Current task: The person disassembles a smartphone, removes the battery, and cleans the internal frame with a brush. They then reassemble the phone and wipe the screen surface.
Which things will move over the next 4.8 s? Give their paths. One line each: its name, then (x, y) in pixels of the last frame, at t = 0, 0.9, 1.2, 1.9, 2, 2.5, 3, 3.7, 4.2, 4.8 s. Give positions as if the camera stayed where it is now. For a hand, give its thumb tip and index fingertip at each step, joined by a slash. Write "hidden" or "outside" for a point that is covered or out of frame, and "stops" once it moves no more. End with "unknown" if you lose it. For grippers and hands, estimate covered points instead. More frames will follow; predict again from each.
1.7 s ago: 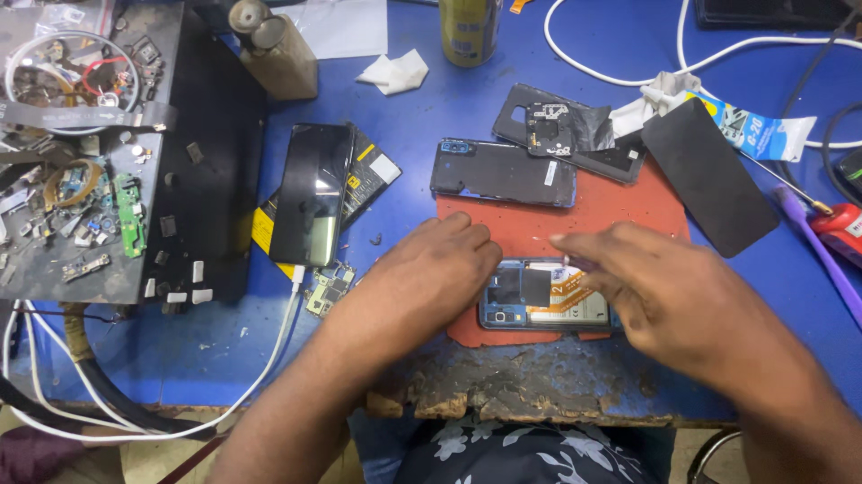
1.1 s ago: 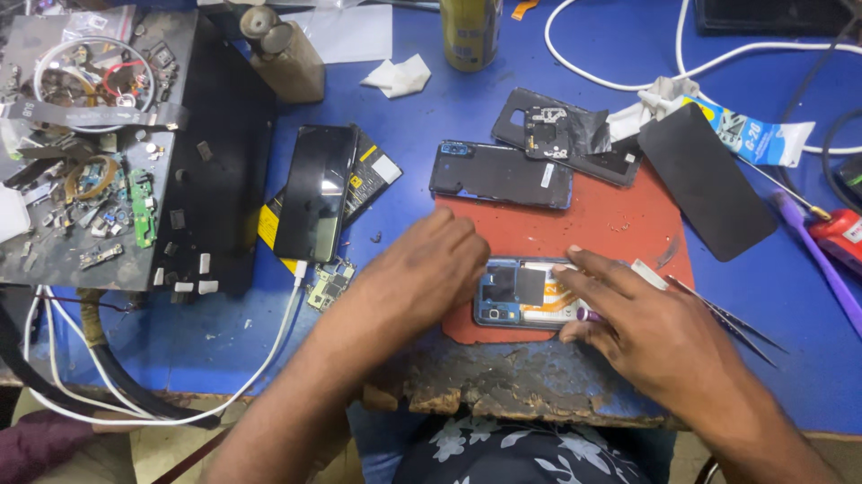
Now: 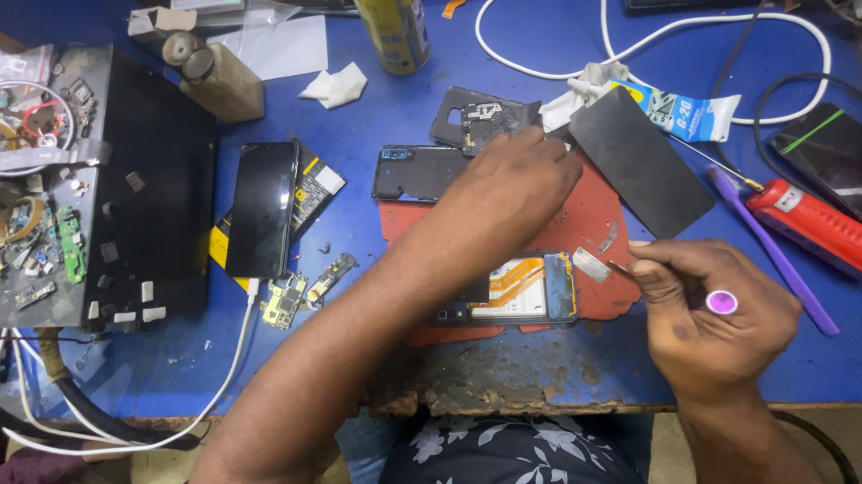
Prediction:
opened smartphone: (509, 289) (509, 289) (498, 282) (489, 286) (487, 291) (490, 290) (506, 285) (525, 284) (518, 279) (518, 279)
purple precision screwdriver: (714, 300) (599, 249) (494, 224) (462, 238) (447, 252) (448, 248) (455, 248) (608, 235) (734, 239) (671, 234)
left hand: (552, 193)/(557, 186) (407, 234)/(400, 218) (418, 270)/(412, 249) (418, 276)/(413, 255) (417, 272)/(413, 256) (415, 273)/(414, 250) (414, 265)/(412, 252) (414, 261)/(416, 252) (424, 256)/(419, 252) (445, 248)/(433, 242)
right hand: (635, 251)/(650, 243) (560, 254)/(543, 246) (461, 246)/(457, 194) (428, 256)/(405, 210) (420, 265)/(389, 233) (456, 253)/(387, 231) (445, 242)/(402, 214) (575, 235)/(594, 192) (713, 230)/(760, 191) (691, 266)/(668, 217)

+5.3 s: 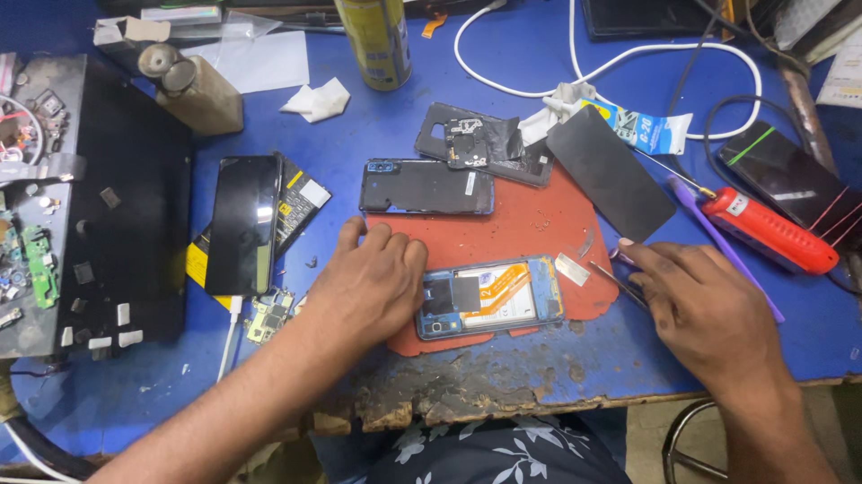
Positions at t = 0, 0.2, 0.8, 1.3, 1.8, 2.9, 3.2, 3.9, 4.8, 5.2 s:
opened smartphone: (489, 298) (489, 298) (489, 298) (483, 309) (471, 309) (482, 313) (482, 311) (483, 315) (499, 307) (502, 304)
purple precision screwdriver: (622, 257) (620, 258) (647, 282) stops
purple toothbrush: (723, 245) (723, 245) (699, 225) (718, 217) (403, 305) (560, 314) (543, 297) (545, 347) (461, 356) (421, 356)
left hand: (415, 280)/(404, 270) (417, 275)/(408, 266) (537, 225)/(544, 209) (418, 316)/(398, 263) (433, 367)/(366, 283) (429, 367)/(376, 295) (429, 363)/(377, 290) (431, 367)/(384, 295) (415, 374)/(384, 299) (412, 377)/(381, 296)
right hand: (642, 282)/(627, 240) (639, 280)/(627, 241) (719, 253)/(720, 230) (747, 248)/(747, 233) (460, 328)/(455, 309) (599, 355)/(599, 333) (589, 346)/(597, 329) (590, 380)/(592, 360) (512, 382)/(503, 358) (484, 377)/(470, 353)

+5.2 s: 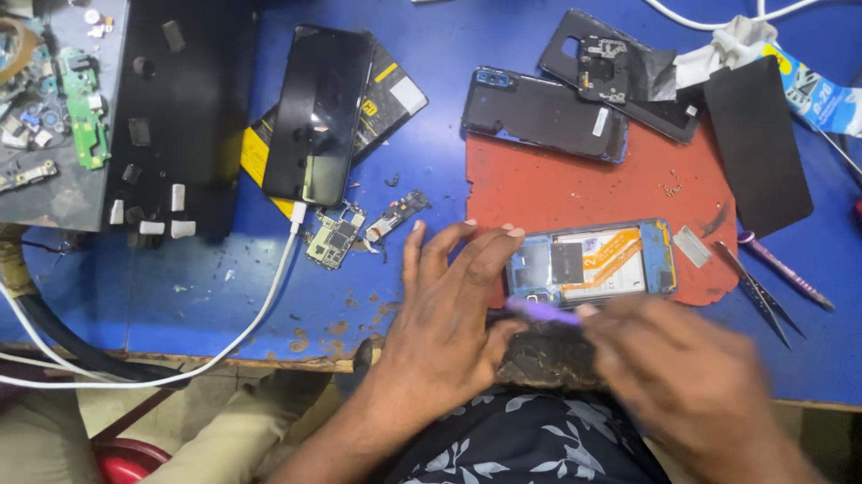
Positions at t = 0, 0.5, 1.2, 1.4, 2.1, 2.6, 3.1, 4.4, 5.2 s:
opened smartphone: (590, 265) (559, 270) (555, 273) (559, 270) (583, 259) (588, 269) (584, 282) (373, 212) (152, 196)
purple toothbrush: (550, 312) (549, 276) (551, 251) (559, 241) (536, 292) (578, 320) (782, 258) (843, 245) (843, 245)
left hand: (512, 329)/(513, 233) (518, 325)/(500, 226) (520, 325)/(498, 223) (520, 323)/(500, 221) (511, 329)/(504, 225) (496, 331)/(508, 226) (529, 336)/(514, 251) outside outside
right hand: (601, 345)/(592, 317) (594, 289)/(587, 264) (590, 281)/(585, 259) (603, 276)/(602, 250) (581, 331)/(574, 299) (624, 359)/(613, 324) (799, 272)/(814, 261) (390, 236)/(364, 169) (170, 236)/(139, 161)

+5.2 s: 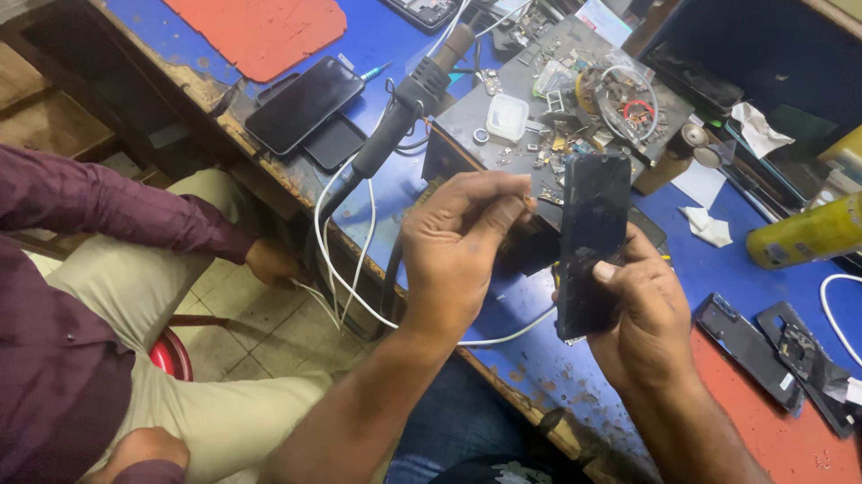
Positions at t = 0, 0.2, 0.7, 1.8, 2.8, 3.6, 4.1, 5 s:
opened smartphone: (593, 245) (590, 243) (589, 243) (668, 324) (780, 483) outside outside (734, 410)
SIM card tray: hidden hidden hidden hidden (677, 383) (772, 411) (771, 428) (770, 429)
SIM ejector pin: (533, 200) (544, 190) (550, 187) hidden hidden hidden hidden hidden
left hand: (522, 200)/(524, 182) (527, 190)/(525, 177) (538, 190)/(534, 175) (600, 273)/(612, 248) (744, 397)/(749, 402) (847, 426)/(841, 425) (851, 434)/outside (756, 392)/(727, 328)
right hand: (599, 270)/(587, 223) (598, 266)/(585, 218) (598, 267)/(579, 218) (657, 352)/(704, 273) outside/(848, 478) outside outside outside/(811, 450)

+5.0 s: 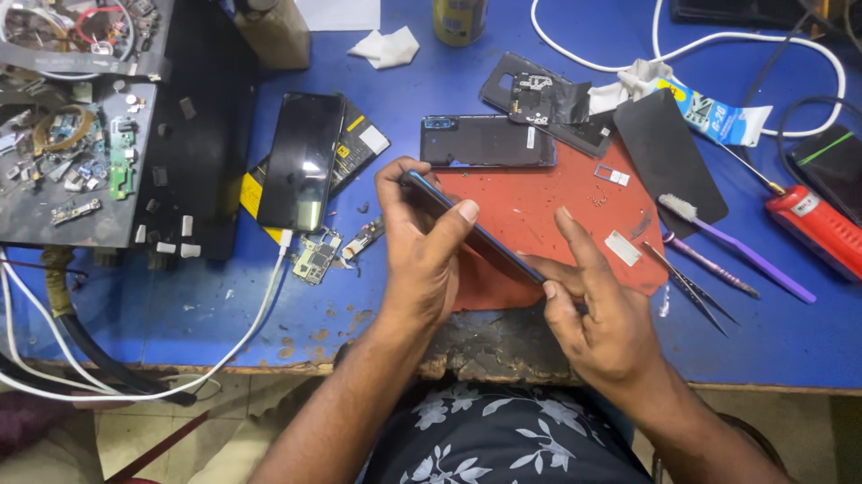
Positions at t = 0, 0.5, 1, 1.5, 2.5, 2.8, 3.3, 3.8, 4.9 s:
opened smartphone: (478, 235) (478, 238) (479, 233) (486, 230) (531, 257) (549, 258) (517, 242) (490, 228) (477, 236)
left hand: (470, 210)/(420, 167) (472, 218)/(423, 174) (494, 224)/(443, 181) (496, 262)/(469, 193) (545, 274)/(527, 216) (548, 278)/(556, 225) (572, 285)/(581, 217) (452, 208)/(421, 166) (504, 245)/(431, 189)
right hand: (552, 289)/(570, 212) (541, 286)/(556, 227) (532, 272)/(541, 207) (523, 248)/(538, 180) (559, 281)/(556, 239) (572, 291)/(572, 253) (551, 276)/(576, 254) (601, 275)/(595, 250) (537, 276)/(547, 221)

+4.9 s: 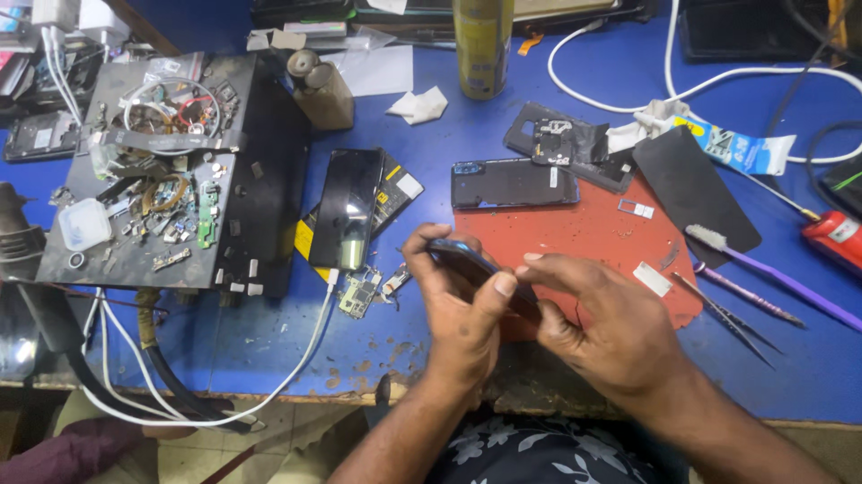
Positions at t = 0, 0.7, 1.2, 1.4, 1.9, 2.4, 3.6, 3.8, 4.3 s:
opened smartphone: (481, 273) (491, 282) (490, 296) (461, 305) (434, 309) (452, 311) (518, 330) (520, 333) (512, 330)
blue phone midframe: hidden hidden (503, 279) (507, 283) hidden hidden (688, 168) stops
left hand: (505, 280)/(441, 232) (544, 306)/(472, 246) (525, 331)/(458, 243) (488, 341)/(432, 234) (422, 309)/(413, 226) (444, 312)/(434, 217) (523, 349)/(528, 331) (526, 352)/(529, 333) (517, 341)/(532, 318)
right hand: (537, 308)/(540, 258) (528, 289)/(551, 243) (536, 289)/(539, 268) (550, 250)/(545, 222) unknown

